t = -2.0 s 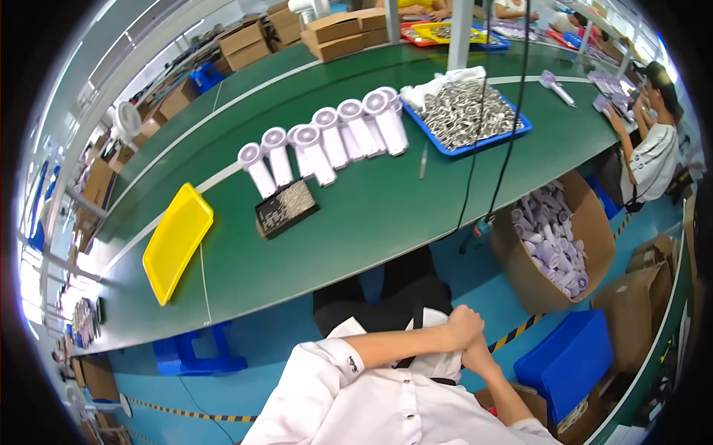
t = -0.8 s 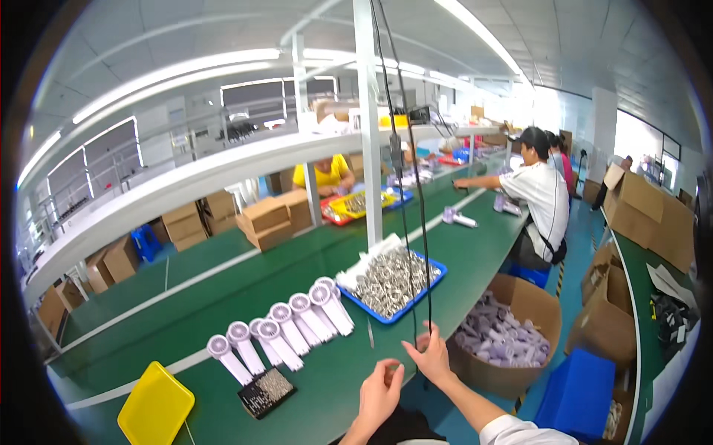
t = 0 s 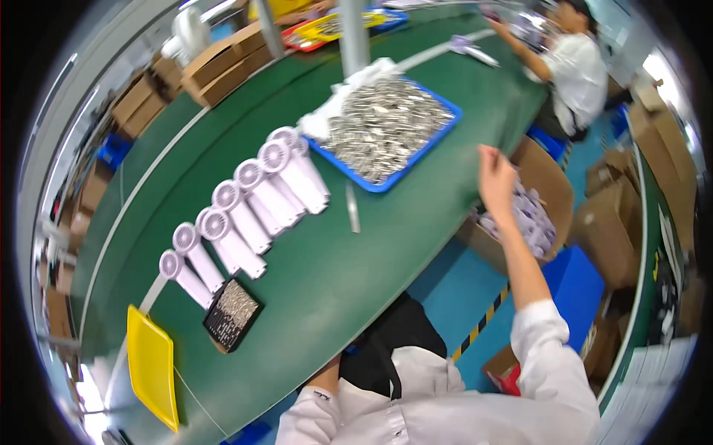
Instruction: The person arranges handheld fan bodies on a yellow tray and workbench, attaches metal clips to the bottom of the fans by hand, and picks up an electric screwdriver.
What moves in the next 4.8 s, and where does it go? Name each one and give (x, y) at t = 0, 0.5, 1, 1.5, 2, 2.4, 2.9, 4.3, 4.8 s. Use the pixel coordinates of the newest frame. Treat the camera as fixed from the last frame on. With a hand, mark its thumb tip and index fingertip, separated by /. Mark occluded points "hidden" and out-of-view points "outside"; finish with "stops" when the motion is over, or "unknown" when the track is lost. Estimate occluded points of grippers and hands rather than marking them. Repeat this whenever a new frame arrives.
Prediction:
lilac handheld fan body: (184, 278) (184, 278) (184, 278) (180, 274) (177, 267) (171, 275) (164, 283) (135, 356) (156, 386)
lilac handheld fan body: (197, 255) (197, 255) (197, 255) (200, 255) (196, 255) (190, 273) (182, 285) (146, 353) (152, 377)
bunch of lilac fan bodies: (295, 172) (295, 172) (295, 172) (300, 165) (305, 160) (305, 159) (306, 157) (143, 306) (145, 357)
lilac handheld fan body: hidden hidden hidden hidden hidden hidden hidden (151, 317) (150, 289)
left hand: (352, 339)/(351, 331) (398, 322)/(396, 316) (356, 383)/(356, 368) (219, 260)/(182, 270) (216, 260)/(190, 267) (206, 284)/(186, 274) (196, 297)/(175, 285) (157, 357)/(149, 354) (155, 380)/(149, 386)
right hand: (486, 149)/(486, 150) (492, 163)/(493, 161) (452, 217)/(470, 195) (288, 184)/(313, 148) (303, 178)/(316, 149) (306, 177)/(318, 138) (306, 179)/(319, 142) (149, 314)/(143, 287) (155, 372)/(153, 363)

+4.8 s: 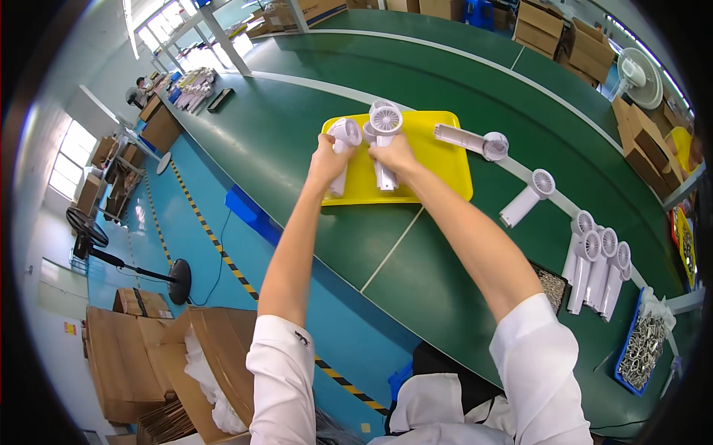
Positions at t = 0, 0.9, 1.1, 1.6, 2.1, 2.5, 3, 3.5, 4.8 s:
lilac handheld fan body: (346, 150) (378, 165) stops
bunch of lilac fan bodies: (383, 145) (406, 156) stops
lilac handheld fan body: (470, 141) (463, 137) (456, 108) (342, 150) (362, 162) stops
pair of lilac fan bodies: (618, 283) (618, 283) (607, 270) (611, 270) (632, 248) (470, 130) (440, 155) stops
pair of lilac fan bodies: (578, 247) (578, 247) (578, 247) (578, 247) (578, 247) (581, 241) (581, 248) (588, 229) (321, 151)
lilac handheld fan body: (578, 265) (578, 265) (578, 265) (578, 265) (578, 265) (578, 265) (578, 265) (578, 265) (615, 288)
left hand: (345, 156)/(327, 146) (453, 143)/(460, 125) (448, 117)/(441, 105) (356, 152)/(334, 139) (567, 268)/(559, 239) (576, 257)/(577, 235) (576, 249)/(577, 231) (569, 239)/(579, 211) (326, 162)/(311, 152)
right hand: (360, 157)/(366, 150) (580, 249)/(599, 245) (594, 286)/(610, 283) (607, 285)/(617, 286) (622, 260)/(624, 263) (459, 151)/(471, 147) (417, 165)/(442, 164) (665, 209)/(666, 215) (606, 288)/(603, 291)

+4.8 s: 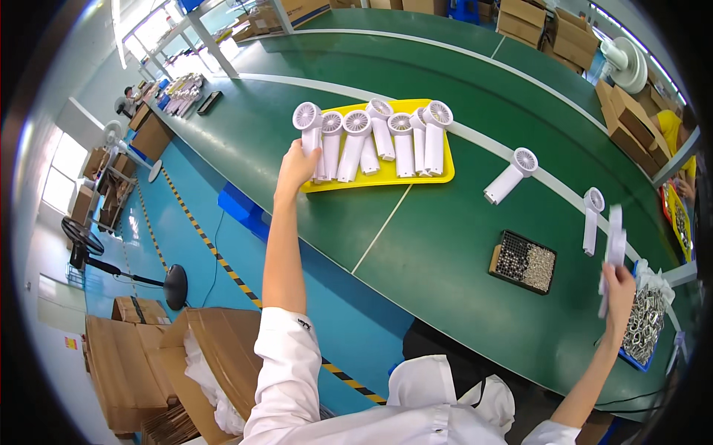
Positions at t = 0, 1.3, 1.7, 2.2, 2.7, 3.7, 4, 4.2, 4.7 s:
lilac handheld fan body: (510, 175) (510, 175) (510, 175) (510, 175) (505, 174) (380, 115) (357, 127) (350, 138) hidden
lilac handheld fan body: (612, 258) (362, 138) (372, 134) (367, 127) (384, 141) hidden hidden hidden hidden
lilac handheld fan body: (592, 219) (592, 219) (587, 213) (546, 167) (495, 163) (397, 127) (395, 126) (399, 120) (425, 141)
left hand: (316, 150)/(301, 142) (373, 161)/(357, 143) (385, 147)/(382, 130) (372, 137)/(369, 117) (395, 162)/(381, 137) (354, 143)/(349, 139) (347, 153)/(340, 143) (358, 164)/(350, 148) (442, 180)/(404, 58)
right hand: (603, 261)/(600, 265) (414, 139)/(425, 138) (577, 223)/(591, 228) (534, 181)/(537, 194) (488, 179)/(507, 163) (381, 142)/(397, 123) (356, 142)/(379, 125) (385, 133)/(409, 131) (421, 179)/(434, 175)

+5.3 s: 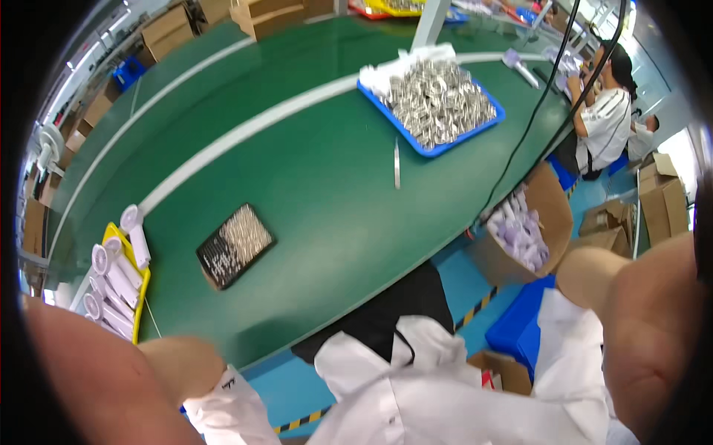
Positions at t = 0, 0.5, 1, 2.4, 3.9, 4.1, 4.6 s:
lilac fan with metal clip: hidden hidden hidden hidden (527, 229) (519, 250) (487, 287)

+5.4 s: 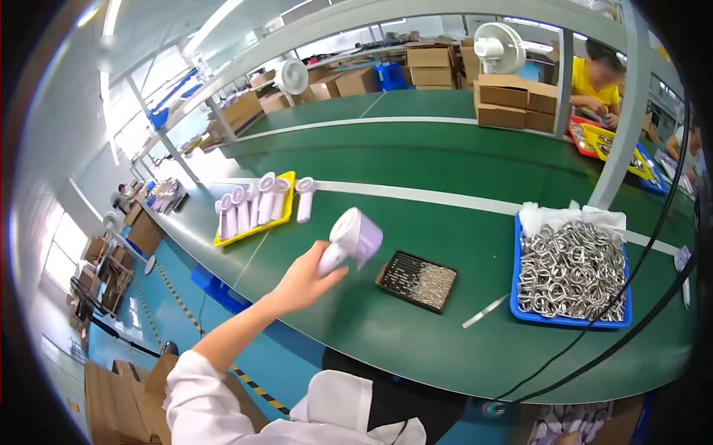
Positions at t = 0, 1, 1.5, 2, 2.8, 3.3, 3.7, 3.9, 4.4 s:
lilac handheld fan body: (305, 199) (298, 203) (296, 209) (241, 189) hidden hidden hidden hidden hidden
lilac fan with metal clip: (343, 245) (326, 201) stops
lilac fan with metal clip: hidden (385, 266) (366, 202) (350, 206) (343, 205) stops
lilac fan with metal clip: hidden hidden hidden hidden hidden outside outside (532, 437) (473, 430)
left hand: (340, 273)/(333, 255) (315, 208)/(311, 204) (309, 228)/(302, 214) (255, 211)/(249, 202) (298, 215)/(292, 206) (419, 385)/(434, 379) outside outside (482, 437)/(480, 438)
right hand: (563, 419)/(575, 416) (385, 319)/(407, 302) (357, 219)/(381, 223) (340, 231)/(367, 225) outside outside/(550, 444) outside outside/(533, 443) (536, 422)/(557, 410)

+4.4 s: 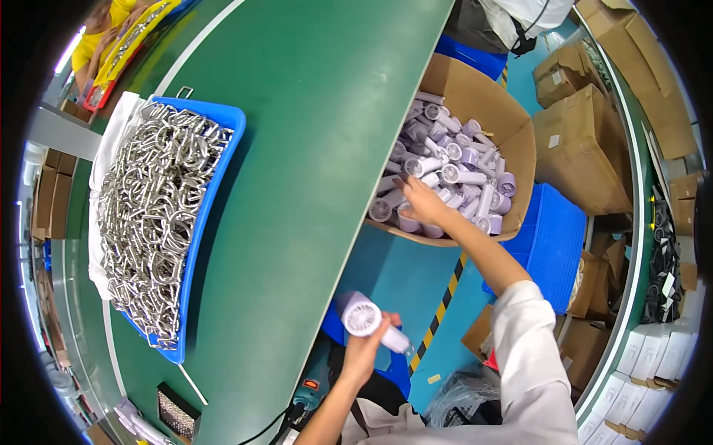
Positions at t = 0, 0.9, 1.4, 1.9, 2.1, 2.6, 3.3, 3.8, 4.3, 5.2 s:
lilac fan with metal clip: (375, 324) (389, 374) (357, 438) (132, 400) (135, 383) (137, 397) (142, 402) (144, 403) hidden hidden
pair of lilac handheld fans: (410, 206) (410, 196) (451, 328) (151, 395) (120, 353) (131, 359) (133, 348) (137, 363) (143, 423) hidden
left hand: (385, 321)/(389, 318) (410, 386)/(409, 371) outside/(353, 441) (133, 394)/(127, 393) (135, 375)/(130, 383) (136, 390)/(121, 394) (131, 369)/(105, 360) (128, 369)/(103, 361) (279, 435)/(277, 432) (289, 413)/(283, 411)
right hand: (402, 212)/(398, 182) (413, 202)/(408, 176) (458, 370)/(454, 322) outside/(150, 412) (129, 394)/(130, 379) (136, 393)/(135, 373) (124, 363)/(124, 341) (133, 381)/(127, 359) (411, 304)/(411, 296) (475, 210)/(472, 205)

